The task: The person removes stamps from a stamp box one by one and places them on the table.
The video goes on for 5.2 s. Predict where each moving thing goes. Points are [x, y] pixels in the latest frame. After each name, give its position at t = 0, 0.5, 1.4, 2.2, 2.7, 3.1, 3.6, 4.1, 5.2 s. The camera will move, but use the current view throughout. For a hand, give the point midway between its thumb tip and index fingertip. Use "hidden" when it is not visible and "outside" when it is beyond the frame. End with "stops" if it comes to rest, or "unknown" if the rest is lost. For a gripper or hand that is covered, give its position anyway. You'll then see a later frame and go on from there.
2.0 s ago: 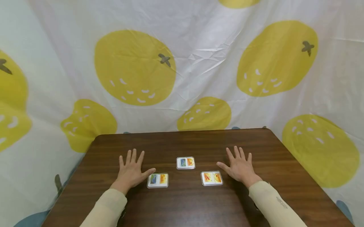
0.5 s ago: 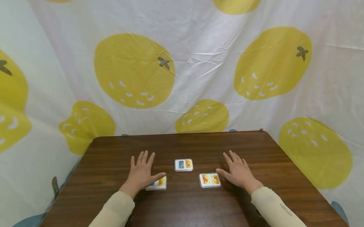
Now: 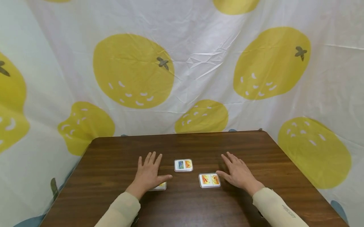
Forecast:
right hand: [220, 160] [219, 163] [215, 168] [212, 173] [212, 174] stops

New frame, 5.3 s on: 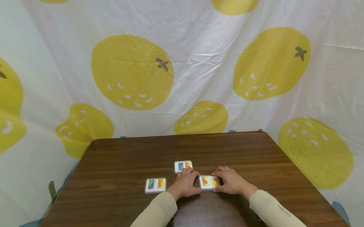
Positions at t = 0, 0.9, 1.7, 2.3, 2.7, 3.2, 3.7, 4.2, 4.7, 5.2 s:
clear plastic box lid: [209, 182] [210, 181] [220, 178] [233, 179] [238, 180] [240, 180] stops
right hand: [212, 178] [212, 178] [222, 174] [234, 176] [239, 176] [241, 177] [242, 177] [240, 174] [230, 170] [224, 170]

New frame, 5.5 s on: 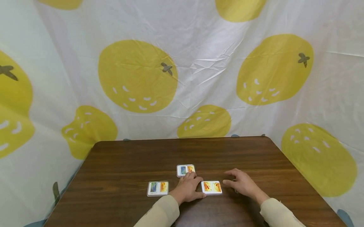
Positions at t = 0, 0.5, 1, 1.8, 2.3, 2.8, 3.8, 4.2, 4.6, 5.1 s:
yellow stamp with dark arc design: [217, 187] [217, 187] [217, 187] [218, 186] [218, 186] [218, 184] [218, 181] [218, 184] [220, 189] [221, 198]
right hand: [223, 174] [219, 175] [218, 179] [218, 180] [219, 179] [219, 177] [220, 176] [221, 178] [222, 183] [223, 189]

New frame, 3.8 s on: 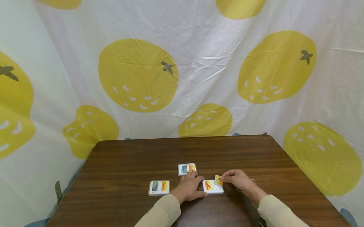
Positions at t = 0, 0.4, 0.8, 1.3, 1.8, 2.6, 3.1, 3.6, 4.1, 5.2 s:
yellow stamp with dark arc design: [219, 180] [220, 183] [221, 188] [223, 197] [222, 201] stops
right hand: [221, 175] [222, 177] [223, 182] [224, 188] [223, 193] [223, 192] [220, 187] [219, 182] [216, 175] [212, 176]

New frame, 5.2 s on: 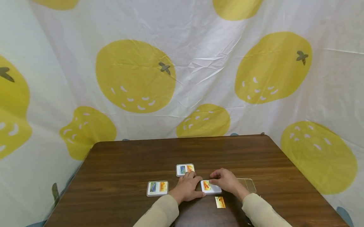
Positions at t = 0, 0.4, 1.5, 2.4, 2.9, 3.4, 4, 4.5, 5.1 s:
yellow stamp with red streak design: [207, 185] [207, 185] [208, 183] [208, 181] [211, 180] [212, 185] [212, 198] [211, 202] [210, 202]
right hand: [211, 176] [210, 178] [211, 177] [211, 175] [213, 175] [214, 180] [214, 191] [213, 194] [214, 194]

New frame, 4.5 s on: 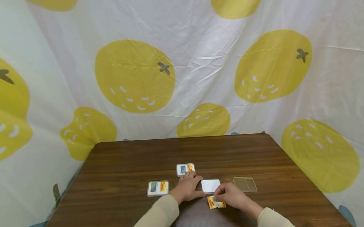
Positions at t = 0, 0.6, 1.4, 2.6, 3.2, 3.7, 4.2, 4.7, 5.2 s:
right hand: [214, 194] [214, 194] [214, 190] [223, 179] [233, 176] [242, 176] [244, 178] [243, 181] [243, 181]

